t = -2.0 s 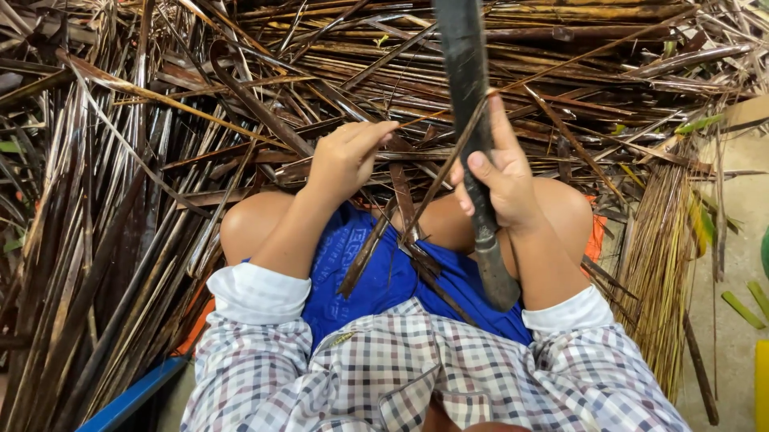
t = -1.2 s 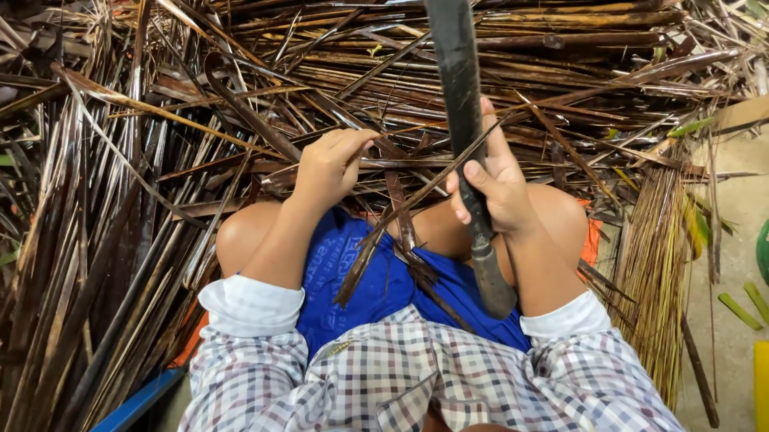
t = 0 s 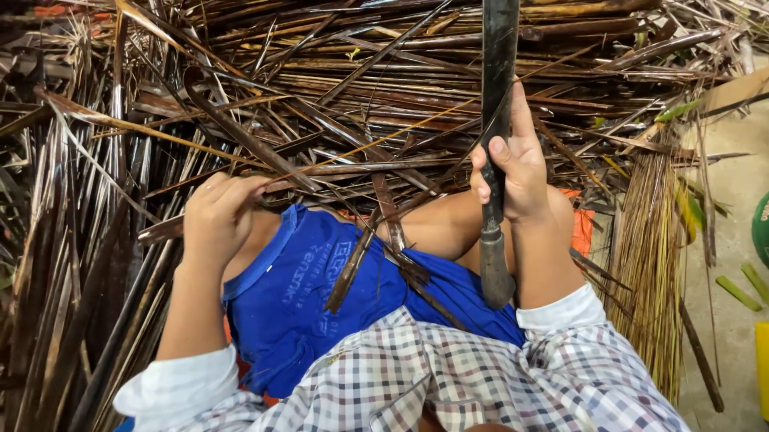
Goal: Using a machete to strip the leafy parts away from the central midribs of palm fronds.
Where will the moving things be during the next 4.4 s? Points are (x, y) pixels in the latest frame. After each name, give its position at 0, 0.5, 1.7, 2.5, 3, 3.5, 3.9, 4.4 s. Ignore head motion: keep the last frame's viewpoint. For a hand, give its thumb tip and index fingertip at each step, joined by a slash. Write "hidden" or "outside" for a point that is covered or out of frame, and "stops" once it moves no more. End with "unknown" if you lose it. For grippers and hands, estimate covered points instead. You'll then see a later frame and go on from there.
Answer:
machete: (496, 122) (490, 119) (481, 110) (408, 181) (418, 181) (469, 137) (434, 170) (425, 159)
thin palm leaflet midrib: (402, 132) (359, 154) (235, 212) (383, 181) (382, 171) (383, 171) (386, 148) (394, 137)
left hand: (253, 188)/(267, 184) (201, 217)/(217, 211) outside (368, 162)/(368, 159) (367, 156)/(374, 150) (300, 132)/(327, 131) (393, 164)/(394, 146) (390, 148)/(398, 130)
right hand: (494, 143)/(517, 86) (492, 145)/(513, 88) (473, 136)/(508, 81) (408, 176)/(399, 167) (409, 170)/(403, 152) (461, 135)/(468, 111) (427, 159)/(424, 136) (422, 173)/(429, 119)

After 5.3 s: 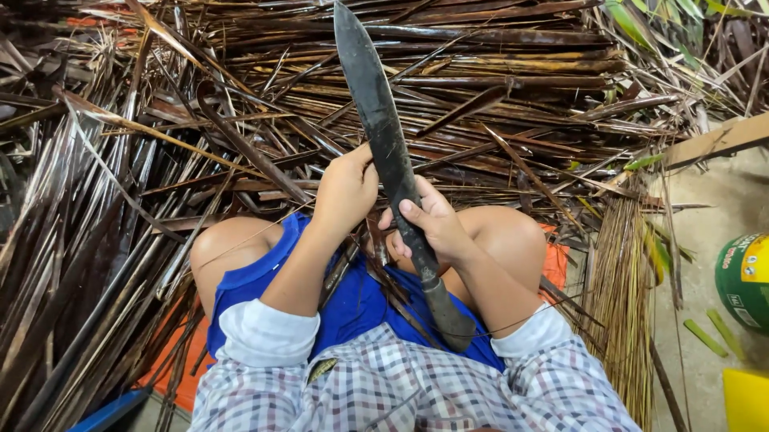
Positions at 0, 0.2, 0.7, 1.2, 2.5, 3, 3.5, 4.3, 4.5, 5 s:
machete: (399, 180) (401, 181) (465, 155) (373, 190) (404, 170) (408, 251) (388, 255) stops
thin palm leaflet midrib: (375, 162) (376, 162) (324, 148) (339, 156) (319, 182) (312, 188) (329, 213) (631, 342) (626, 345) hidden
left hand: (371, 164)/(392, 147) (368, 159)/(381, 160) (308, 164)/(318, 164) (327, 167)/(335, 167) (304, 186)/(321, 189) (296, 196)/(304, 201) (328, 220)/(330, 224) (249, 182)/(250, 185) (280, 185)/(279, 184) (292, 130)/(312, 138)
right hand: (401, 204)/(393, 185) (405, 202)/(397, 185) (455, 165)/(457, 151) (384, 224)/(370, 199) (414, 211)/(408, 189) (395, 227)/(396, 218) (399, 223)/(420, 180) (638, 363)/(639, 357) (629, 374)/(631, 366) (607, 200)/(609, 198)

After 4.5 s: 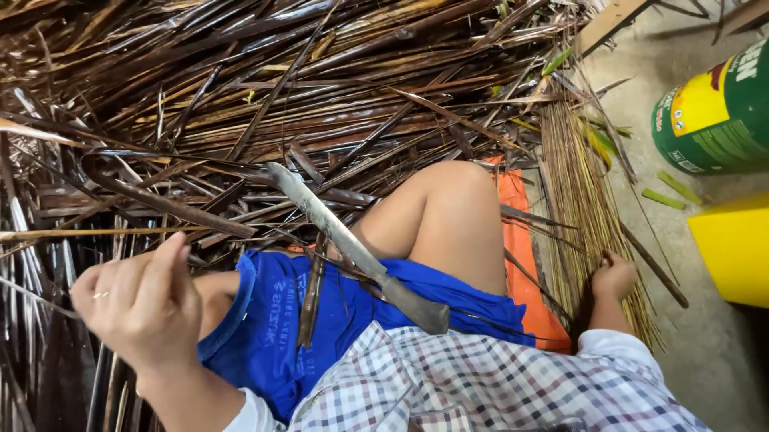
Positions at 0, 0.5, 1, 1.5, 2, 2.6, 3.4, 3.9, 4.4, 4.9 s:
long brown palm leaflet: hidden hidden hidden hidden hidden (397, 29) (376, 59) (337, 21) (298, 87) (319, 96)
bunch of dry leaf scraps: (166, 206) (166, 206) (166, 206) (166, 206) (166, 206) (166, 206) (91, 250) (54, 301) stops
left hand: (180, 243)/(181, 241) (183, 174)/(211, 172) (206, 178)/(217, 180) (204, 180)/(210, 173) (220, 181)/(222, 175) (247, 164)/(231, 142) (197, 201)/(178, 218) (197, 207)/(178, 191) (296, 175)/(296, 152) (295, 187)/(296, 177)
right hand: (609, 259)/(608, 251) (530, 110)/(531, 108) (350, 88)/(335, 67) (429, 41)/(427, 25) (539, 52)/(544, 56) outside (351, 71)/(342, 71) (316, 46)/(326, 23) unknown

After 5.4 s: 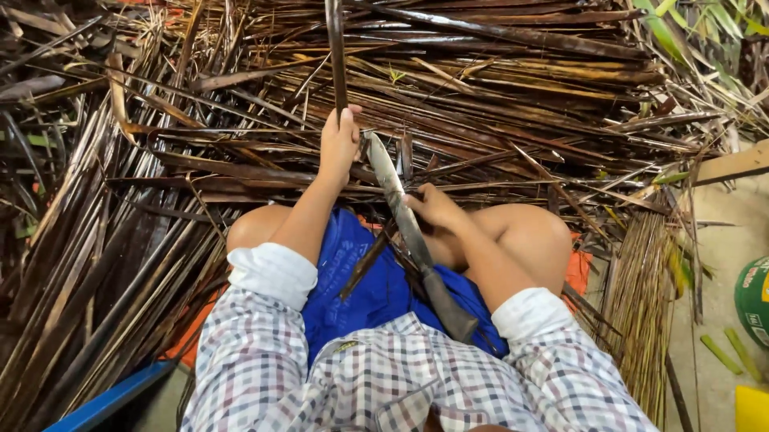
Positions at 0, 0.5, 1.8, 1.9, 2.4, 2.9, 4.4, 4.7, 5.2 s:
machete: (412, 238) (411, 238) (404, 192) (399, 202) (399, 201) (398, 197) (406, 197) stops
long brown palm leaflet: (338, 60) (336, 64) (398, 59) (421, 84) (443, 96) (432, 98) (434, 101) (466, 111) (436, 106)
left hand: (346, 111)/(360, 110) (350, 121)/(349, 99) (380, 164)/(389, 174) (387, 165)/(395, 173) (384, 178)/(392, 173) (384, 182)/(390, 175) (377, 178)/(383, 179) (375, 179)/(382, 180) (388, 170)/(395, 166)
right hand: (402, 195)/(419, 191) (392, 210)/(409, 199) (411, 199)/(403, 192) (405, 204)/(391, 193) (405, 186)/(391, 180) (392, 184)/(390, 174) (403, 184)/(398, 148) stops

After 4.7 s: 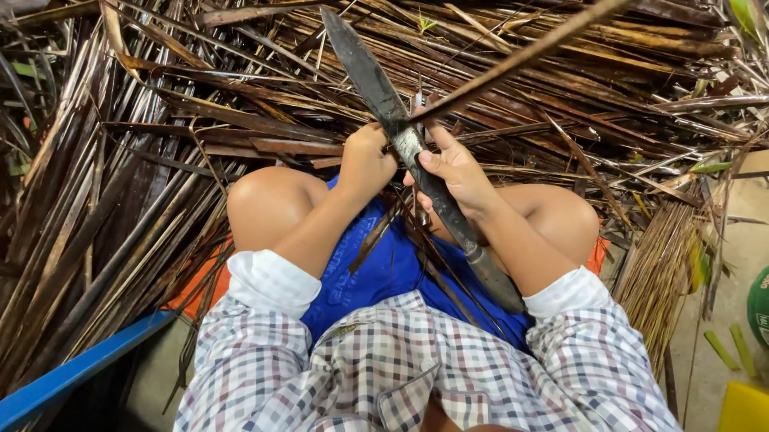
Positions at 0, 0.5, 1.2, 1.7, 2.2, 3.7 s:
machete: (421, 166) (420, 163) (412, 167) (418, 162) (420, 157) (505, 127)
long brown palm leaflet: (499, 72) (466, 63) (448, 66) (470, 67) (477, 69) (475, 86)
left hand: (389, 145)/(396, 146) (404, 135)/(412, 132) (409, 145)/(403, 142) (413, 132)/(406, 130) (417, 137)/(414, 133) (292, 152)/(302, 148)
right hand: (420, 155)/(417, 115) (421, 154)/(420, 113) (416, 172)/(416, 115) (418, 165)/(419, 115) (422, 161)/(423, 110) (502, 94)/(507, 71)

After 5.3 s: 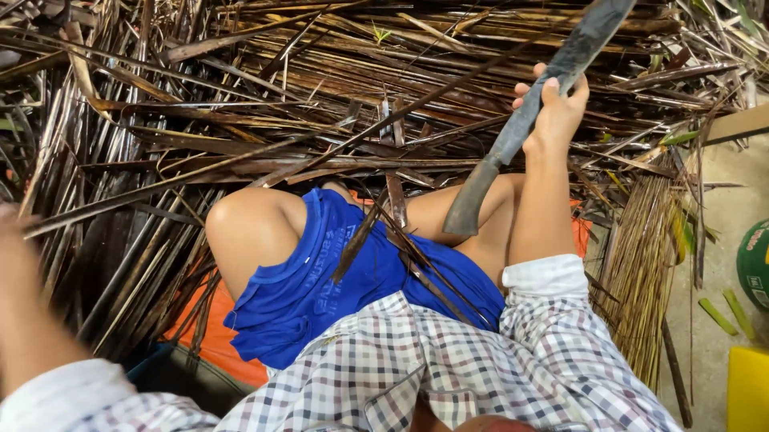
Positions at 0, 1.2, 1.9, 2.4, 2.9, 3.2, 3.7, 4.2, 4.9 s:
machete: (535, 106) (363, 148) (434, 121) (382, 130) (363, 137) (358, 141) (355, 145) (379, 139) (427, 123)
long brown palm leaflet: (396, 114) (430, 85) (454, 85) (411, 103) (456, 80) (460, 83) (457, 82) (438, 84) (450, 88)
right hand: (553, 80)/(566, 65) (387, 181)/(382, 115) (436, 140)/(448, 81) (406, 172)/(407, 98) (397, 187)/(386, 118) (393, 190)/(386, 118) (386, 189)/(382, 121) (397, 174)/(391, 116) (432, 145)/(437, 91)

